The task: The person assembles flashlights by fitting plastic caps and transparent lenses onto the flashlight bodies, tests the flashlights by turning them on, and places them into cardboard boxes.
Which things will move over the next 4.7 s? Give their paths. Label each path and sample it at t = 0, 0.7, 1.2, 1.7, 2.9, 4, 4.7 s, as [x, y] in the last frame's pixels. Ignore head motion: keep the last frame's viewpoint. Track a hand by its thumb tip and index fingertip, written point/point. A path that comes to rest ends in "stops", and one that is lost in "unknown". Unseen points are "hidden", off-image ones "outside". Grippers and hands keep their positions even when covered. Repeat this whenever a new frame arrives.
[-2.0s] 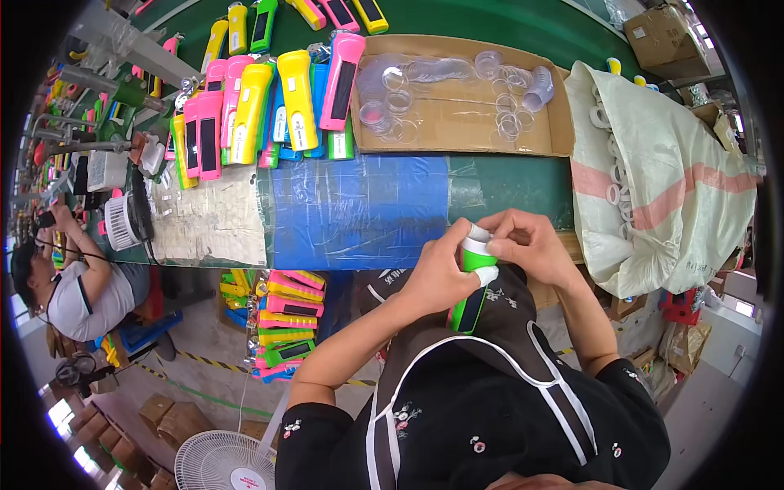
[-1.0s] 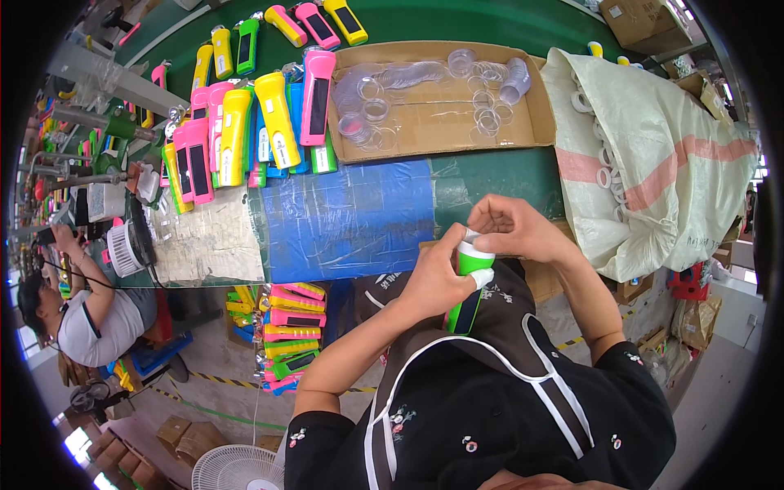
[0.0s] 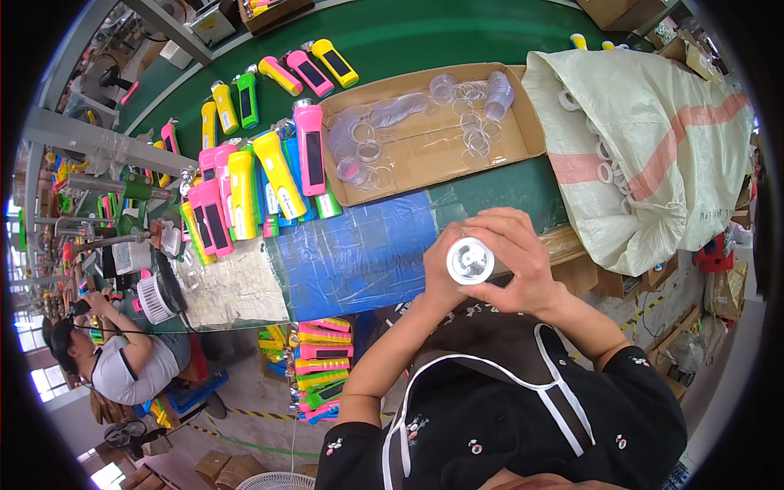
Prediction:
green and pink flashlight: [469, 266] [469, 241] [492, 38] [523, 25] [565, 42] stops
green and yellow flashlight: [334, 62] [334, 62] [334, 62] [342, 48] [449, 230] [481, 240] [478, 299]
white plastic ring cap: [470, 261] [488, 206] [481, 1] [520, 19] [564, 34] stops
white plastic ring cap: hidden hidden hidden hidden hidden [602, 168] [481, 250]
clear round lens: hidden hidden hidden hidden [476, 155] [487, 227] hidden
left hand: [489, 252]/[478, 233] [488, 264]/[480, 236] [429, 95]/[400, 84] [361, 59]/[329, 39] [467, 220]/[452, 205] [497, 238]/[489, 215] [469, 252]/[482, 254]
right hand: [467, 289]/[470, 235] [460, 216]/[456, 191] [481, 37]/[478, 45] [521, 34]/[523, 14] [480, 173]/[477, 152] [594, 178]/[600, 175] [492, 262]/[485, 257]

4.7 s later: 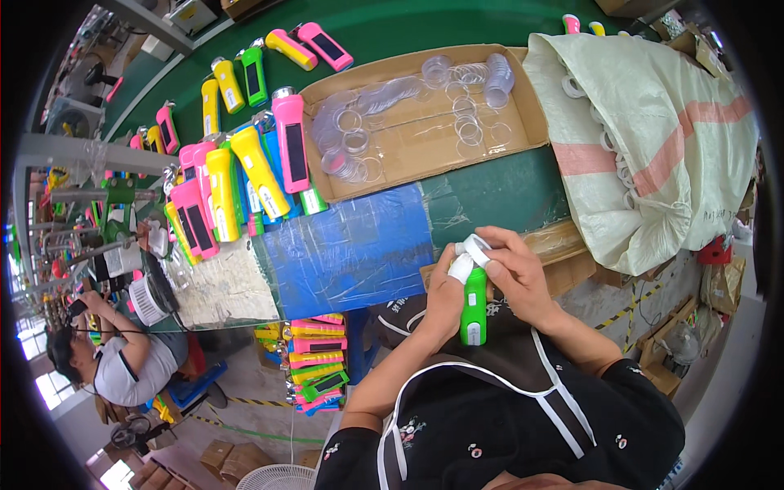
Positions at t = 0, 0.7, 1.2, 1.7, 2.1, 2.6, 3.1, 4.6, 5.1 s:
green and yellow flashlight: [474, 300] [473, 305] [473, 303] [473, 308] [476, 306] [473, 304] [469, 282] [496, 109] [497, 19]
blue and pink flashlight: [325, 47] [325, 47] [325, 47] [325, 47] [325, 47] [325, 47] [325, 47] [325, 47] [368, 42]
white plastic ring cap: [478, 250] [475, 262] [477, 256] [479, 263] [482, 264] [479, 252] [472, 271] [504, 55] outside
left hand: [465, 251]/[478, 251] [488, 287]/[475, 266] [484, 281]/[472, 261] [483, 287]/[473, 266] [485, 290]/[476, 266] [480, 283]/[475, 259] [494, 295]/[484, 253] [478, 176]/[453, 146] [367, 25]/[335, 14]
right hand: [489, 264]/[482, 257] [487, 270]/[492, 264] [488, 261]/[493, 259] [492, 265]/[494, 264] [495, 267]/[498, 266] [471, 265]/[473, 238] [469, 309]/[455, 249] [500, 104]/[481, 89] [489, 10]/[489, 16]

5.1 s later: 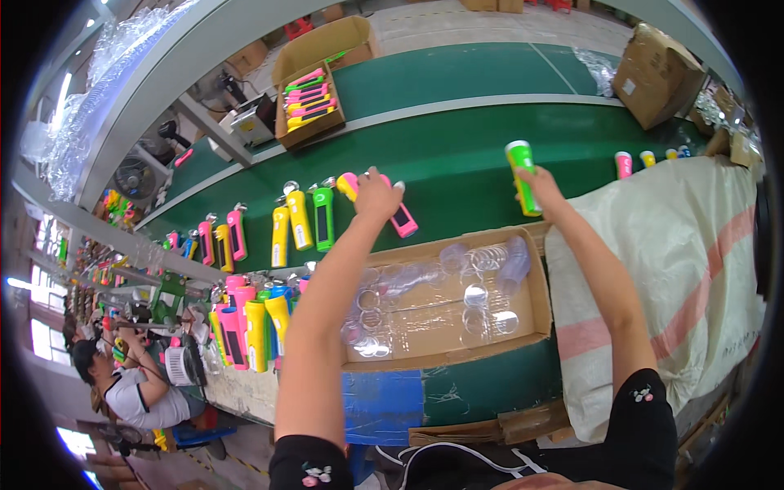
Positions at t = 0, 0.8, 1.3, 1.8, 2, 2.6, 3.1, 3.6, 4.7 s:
green and yellow flashlight: [524, 179] [548, 188] stops
blue and pink flashlight: [396, 211] [435, 327] [426, 401] [425, 400] [419, 403] [445, 430] [435, 411] [441, 462] [437, 470]
white plastic ring cap: [517, 146] [533, 165] stops
white plastic ring cap: hidden hidden hidden hidden hidden hidden [595, 253] [568, 366] [437, 446]
clear round lens: hidden hidden hidden hidden [479, 305] [452, 421] [437, 406] [445, 431] hidden
left hand: [398, 188]/[370, 171] [459, 349]/[436, 299] [437, 411]/[428, 367] [435, 394]/[430, 384] [429, 395]/[425, 385] [458, 428]/[456, 414] [450, 410]/[445, 398] [440, 427]/[456, 427] [447, 462]/[445, 445]
right hand: [515, 169]/[517, 174] [472, 301]/[469, 264] [440, 410]/[429, 402] [478, 315]/[486, 303] [478, 314]/[480, 301] [470, 407]/[467, 388] [588, 269]/[594, 266] [566, 362]/[565, 348] [447, 454]/[452, 449]

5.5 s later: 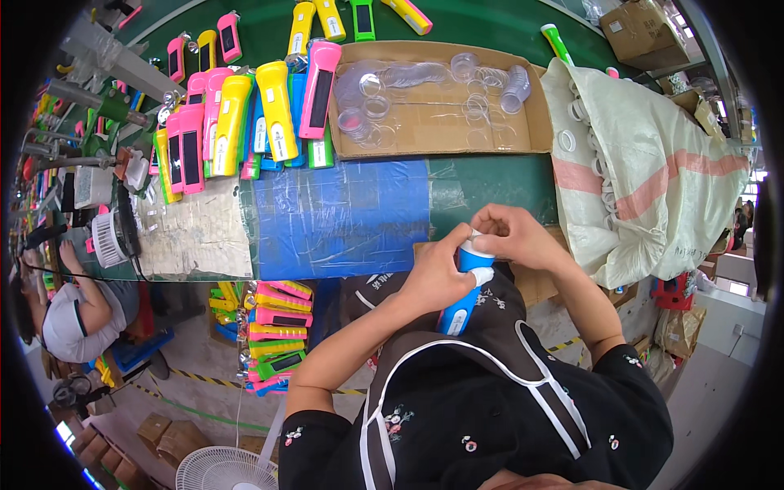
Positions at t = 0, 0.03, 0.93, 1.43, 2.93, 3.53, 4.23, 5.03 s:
blue and pink flashlight: [466, 289] [466, 289] [472, 248] [471, 240] [481, 235] [493, 225] [507, 144] [566, 51]
white plastic ring cap: [478, 246] [477, 247] [479, 241] [478, 235] [490, 231] [514, 180] [519, 97] [562, 36]
left hand: [471, 270]/[471, 245] [472, 269]/[471, 245] [497, 264]/[487, 225] [493, 232]/[475, 212] [495, 245]/[493, 217] [504, 261]/[503, 240] [490, 211]/[482, 180] [440, 182]/[437, 170]
right hand: [474, 245]/[472, 231] [473, 245]/[472, 232] [478, 275]/[478, 208] [471, 264]/[483, 197] [505, 225]/[478, 207] [566, 171]/[519, 141] [518, 127]/[507, 108] [421, 23]/[431, 17]

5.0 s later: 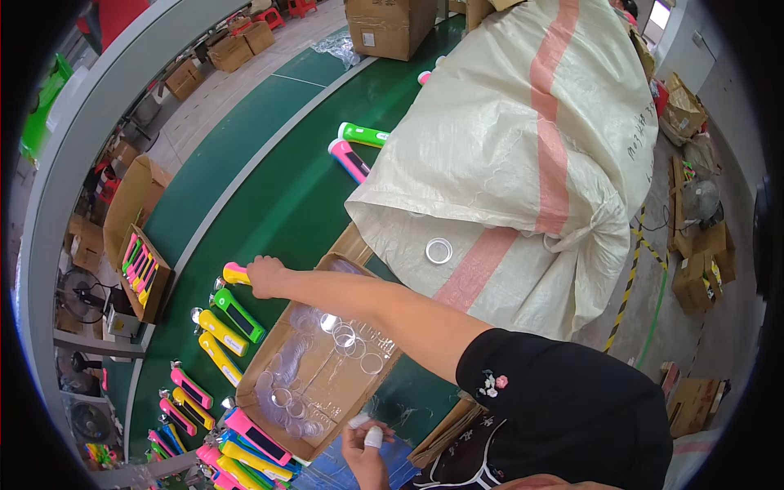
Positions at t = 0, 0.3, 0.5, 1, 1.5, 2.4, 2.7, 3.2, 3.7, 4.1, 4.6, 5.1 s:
yellow and pink flashlight: [245, 276] [308, 404] [376, 428] [397, 452] [374, 451] [392, 437] [413, 441] [426, 468] [446, 475] [453, 474] [457, 473] [460, 468]
white plastic ring cap: [439, 251] [439, 251] [439, 251] [439, 251] [439, 251] [439, 251] [439, 251] [462, 265] [426, 447] [439, 449] [445, 444] [449, 434]
clear round lens: hidden hidden hidden hidden hidden [367, 387] [414, 432] [404, 445] hidden hidden hidden hidden
left hand: [374, 427]/[367, 416] [296, 435]/[300, 409] [363, 415]/[342, 397] [431, 443]/[406, 420] [391, 430]/[373, 411] [397, 429]/[379, 418] [428, 427]/[408, 423] [397, 449]/[409, 437] [420, 450]/[428, 442] [457, 464]/[435, 450] [457, 464]/[439, 453] [456, 462]/[439, 455]
right hand: [252, 295]/[253, 274] [326, 423]/[293, 395] [355, 402]/[332, 378] [383, 432]/[367, 426] [393, 444]/[373, 452] [369, 388]/[365, 389] [420, 434]/[398, 417] [460, 271]/[457, 262] [440, 456]/[428, 451] [440, 458]/[442, 451] stops

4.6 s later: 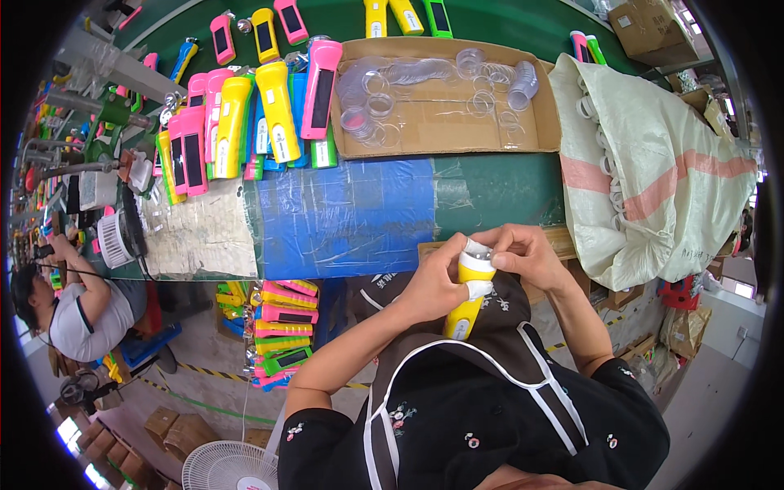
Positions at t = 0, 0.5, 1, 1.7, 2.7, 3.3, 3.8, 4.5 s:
yellow and pink flashlight: [469, 296] [468, 296] [480, 268] [484, 247] [527, 113] [587, 47] stops
green and blue flashlight: [439, 16] [439, 16] [439, 16] [439, 16] [439, 16] [449, 26] [419, 160] [460, 196]
white plastic ring cap: [477, 260] [477, 259] [499, 262] [503, 247] [550, 62] [585, 34] stops
clear round lens: hidden hidden [494, 259] [485, 244] hidden hidden hidden hidden
left hand: [481, 284]/[478, 259] [484, 282]/[477, 261] [496, 281]/[485, 233] [499, 235]/[485, 221] [487, 195]/[477, 166] [447, 172]/[442, 151] [432, 113]/[425, 105] [476, 212]/[460, 167]
right hand: [493, 258]/[496, 261] [490, 258]/[496, 258] [492, 280]/[494, 237] [468, 264]/[499, 216] [517, 100]/[516, 85] [444, 38]/[462, 26] [477, 149]/[480, 116] [492, 213]/[479, 198]

